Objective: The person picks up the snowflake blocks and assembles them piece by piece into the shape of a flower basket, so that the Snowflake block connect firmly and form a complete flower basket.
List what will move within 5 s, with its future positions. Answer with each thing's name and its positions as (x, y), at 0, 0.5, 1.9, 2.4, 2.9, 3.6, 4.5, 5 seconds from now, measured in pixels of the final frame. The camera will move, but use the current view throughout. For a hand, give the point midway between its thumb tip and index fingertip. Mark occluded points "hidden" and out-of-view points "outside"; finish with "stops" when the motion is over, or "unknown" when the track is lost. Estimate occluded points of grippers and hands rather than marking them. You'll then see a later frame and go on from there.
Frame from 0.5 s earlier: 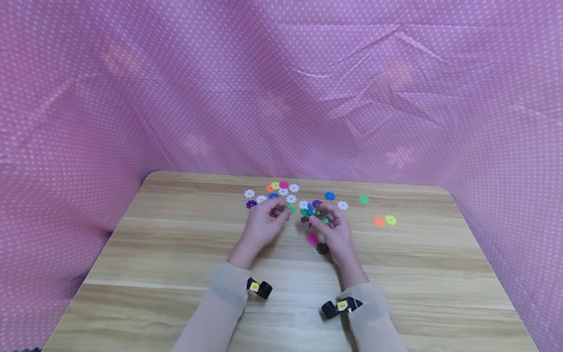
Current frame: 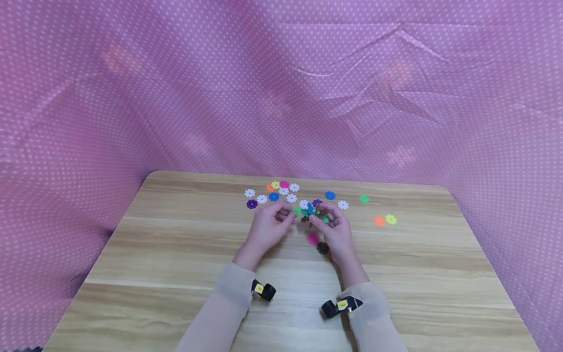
light green snowflake block: (297, 210) (300, 213) (307, 207) (309, 205) (308, 205) stops
pink snowflake block: (277, 211) (277, 211) (277, 211) (279, 218) (280, 222) (283, 218) (294, 212) (298, 214)
left hand: (291, 213) (293, 218) (266, 210) (276, 217) (277, 220) (280, 215) (291, 215) (295, 218)

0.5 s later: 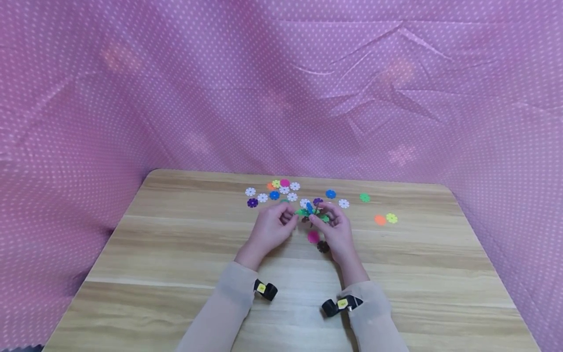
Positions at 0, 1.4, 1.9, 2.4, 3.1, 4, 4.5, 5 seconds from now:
light green snowflake block: (301, 212) (308, 206) (309, 204) (309, 204) stops
pink snowflake block: (277, 210) (277, 210) (280, 217) (281, 221) (284, 217) (294, 212) (299, 213) (301, 216)
left hand: (294, 217) (267, 209) (277, 216) (278, 219) (281, 214) (292, 215) (296, 217) (298, 218)

